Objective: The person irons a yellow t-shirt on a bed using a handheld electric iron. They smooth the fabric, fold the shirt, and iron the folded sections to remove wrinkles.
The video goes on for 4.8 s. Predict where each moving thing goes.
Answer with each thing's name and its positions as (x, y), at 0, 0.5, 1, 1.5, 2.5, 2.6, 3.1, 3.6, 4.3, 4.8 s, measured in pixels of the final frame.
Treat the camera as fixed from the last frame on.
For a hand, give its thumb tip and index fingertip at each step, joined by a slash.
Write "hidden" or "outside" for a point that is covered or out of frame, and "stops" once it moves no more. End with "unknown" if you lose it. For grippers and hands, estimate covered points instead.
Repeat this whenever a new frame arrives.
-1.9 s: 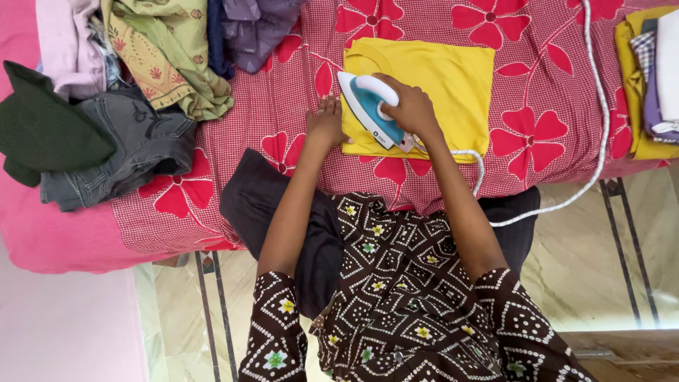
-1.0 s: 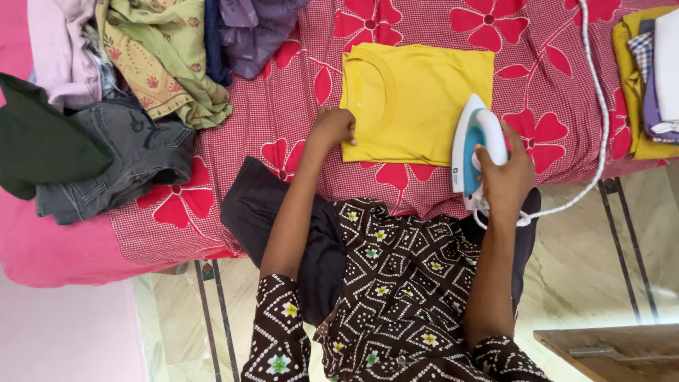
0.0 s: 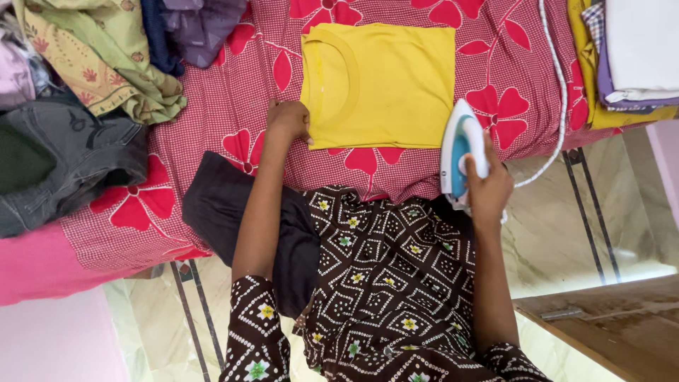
white and teal electric iron: (465, 155) (440, 141) (456, 146) (463, 149) (498, 136) (496, 129) (438, 118) (518, 68) (523, 60) (543, 50)
yellow t-shirt: (380, 87) (380, 87) (380, 87) (380, 87) (380, 87) (380, 87) (380, 87) (380, 87) (411, 90) (416, 85)
left hand: (309, 145)/(302, 129) (345, 145)/(342, 132) (336, 140)/(334, 135) (328, 136)/(327, 134) (320, 147)/(315, 131) (326, 143)/(318, 129) (388, 143)/(386, 100) (384, 144)/(379, 102) (478, 140)/(478, 129) (472, 144)/(476, 141)
right hand: (469, 155)/(491, 131) (446, 148)/(462, 122) (466, 147)/(484, 123) (467, 149)/(486, 125) (504, 126)/(525, 106) (501, 122)/(524, 99) (442, 105)/(453, 79) (530, 50)/(545, 32) (525, 43)/(548, 22) (542, 42)/(559, 23)

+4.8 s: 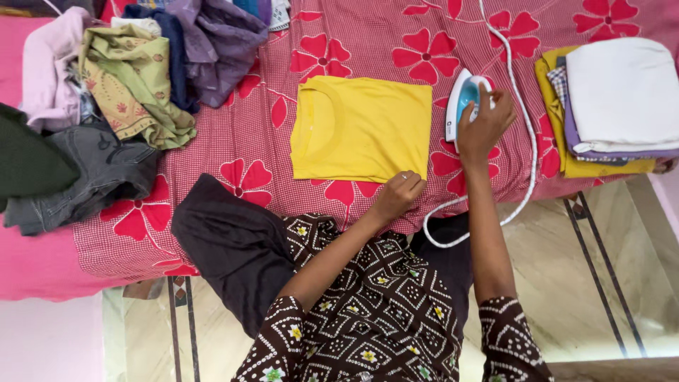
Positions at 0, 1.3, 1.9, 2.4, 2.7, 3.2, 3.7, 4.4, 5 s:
white and teal electric iron: (468, 106) (457, 115) stops
yellow t-shirt: (362, 129) (461, 225) (370, 169) (355, 163) (357, 168) (357, 147) (351, 154) stops
left hand: (418, 185)/(420, 183) (373, 286)/(361, 284) (284, 143)/(271, 139) (306, 139)/(280, 125) (304, 138)/(294, 117) (303, 123)/(298, 108) (346, 183)/(318, 145) (282, 178)/(259, 143) (276, 170)/(250, 141)
right hand: (474, 100)/(484, 85) (493, 177)/(532, 140) (376, 132)/(384, 110) (372, 137)/(384, 116) (394, 124)/(404, 115) (393, 96)/(401, 92) (369, 161)/(388, 142) (360, 180)/(379, 156) (282, 241)/(287, 233)

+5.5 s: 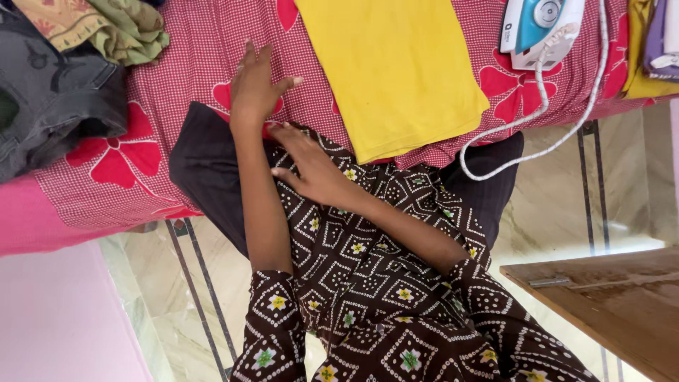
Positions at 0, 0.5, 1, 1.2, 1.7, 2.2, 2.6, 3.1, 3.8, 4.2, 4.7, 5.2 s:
white and teal electric iron: (542, 21) (542, 21) (542, 21) (542, 21) (542, 21) (542, 21) (542, 21) (540, 21) (518, 48) (523, 68) (380, 121) (371, 132)
left hand: (300, 82)/(266, 43) (304, 81)/(271, 48) (309, 83)/(277, 52) (317, 90)/(286, 55) (407, 159)/(422, 110) (389, 149)/(424, 113) (388, 185)/(421, 152) (402, 182)/(415, 142) (361, 159)/(324, 89) (351, 156)/(330, 90) (356, 158)/(319, 93) (344, 146)/(319, 97)
right hand: (274, 166)/(273, 129) (289, 181)/(291, 143) (295, 173)/(288, 150) (372, 132)/(365, 127) (472, 108)/(489, 99) (472, 113)/(474, 118) (552, 78)/(594, 63) (536, 49)/(578, 18) (523, 57)/(534, 57) (527, 113)/(544, 103) (392, 148)/(405, 135) (365, 159)/(364, 114)

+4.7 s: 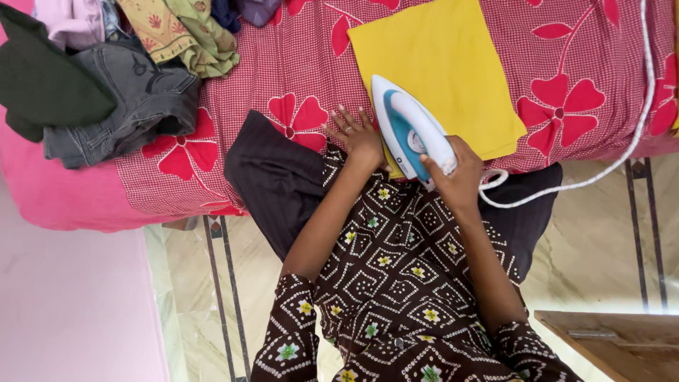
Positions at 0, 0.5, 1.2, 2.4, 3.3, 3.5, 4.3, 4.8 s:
white and teal electric iron: (413, 133) (404, 141) (403, 138) (388, 103) (382, 92) (384, 101) (409, 146) (418, 179)
left hand: (388, 170)/(358, 108) (378, 158)/(358, 112) (387, 181)/(361, 114) (392, 179)/(359, 114) (392, 177)/(360, 114) (392, 178)/(360, 114) (386, 172)/(361, 114) (382, 174)/(375, 105)
right hand: (422, 157)/(436, 146) (396, 164)/(398, 122) (403, 159)/(399, 114) (395, 108)/(389, 63) (383, 98)/(379, 54) (388, 109)/(383, 65) (414, 162)/(412, 118) (423, 204)/(420, 159)

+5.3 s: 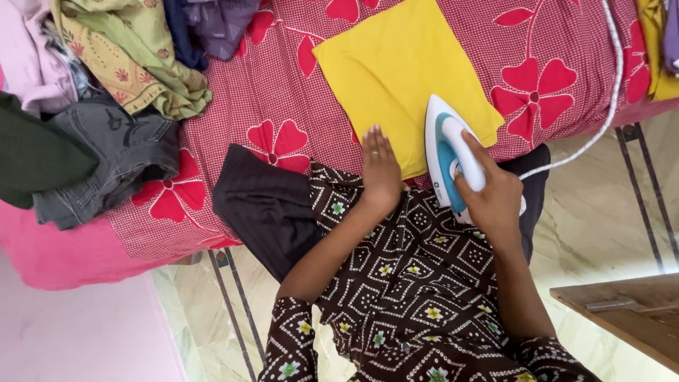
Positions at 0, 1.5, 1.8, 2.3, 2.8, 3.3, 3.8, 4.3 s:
white and teal electric iron: (455, 157) (419, 120) (419, 126) (408, 93) (405, 120) (403, 99) (397, 85) (397, 109)
left hand: (398, 176)/(384, 132) (414, 198)/(411, 178) (414, 197)/(412, 174) (414, 197)/(413, 173) (413, 201)/(412, 174) (414, 197)/(413, 167) (412, 201)/(415, 169) (415, 194)/(416, 164)
right hand: (457, 173)/(466, 130) (421, 122)/(423, 83) (422, 130)/(422, 86) (407, 95)/(410, 52) (403, 126)/(405, 82) (406, 101)/(407, 56) (398, 86)/(400, 41) (400, 115)/(398, 69)

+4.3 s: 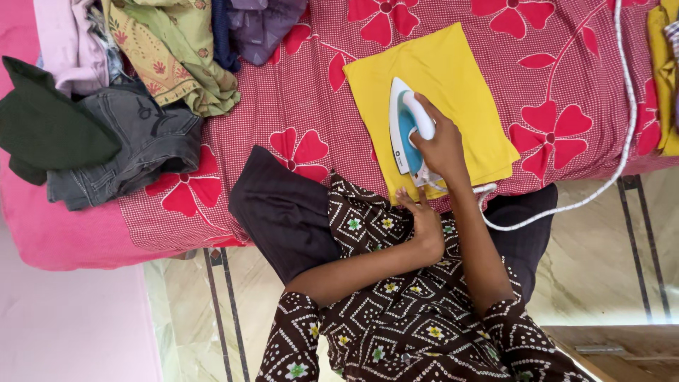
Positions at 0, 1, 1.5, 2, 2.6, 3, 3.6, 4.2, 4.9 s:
white and teal electric iron: (412, 129) (406, 116) (403, 127) (400, 97) (404, 108) (405, 112) (394, 100) (399, 140) (394, 136)
left hand: (419, 215)/(422, 186) (421, 218)/(423, 189) (418, 219)/(423, 188) (419, 218)/(422, 188) (421, 216)/(427, 185) (425, 213)/(426, 184) (431, 221)/(409, 201) (339, 74)/(340, 54) (332, 65)/(333, 56)
right hand: (414, 136)/(417, 93) (405, 121)/(410, 79) (402, 134)/(403, 90) (397, 96)/(404, 54) (406, 113)/(407, 70) (407, 115)/(406, 70) (394, 102)/(394, 59) (398, 146)/(397, 100) (397, 146)/(393, 102)

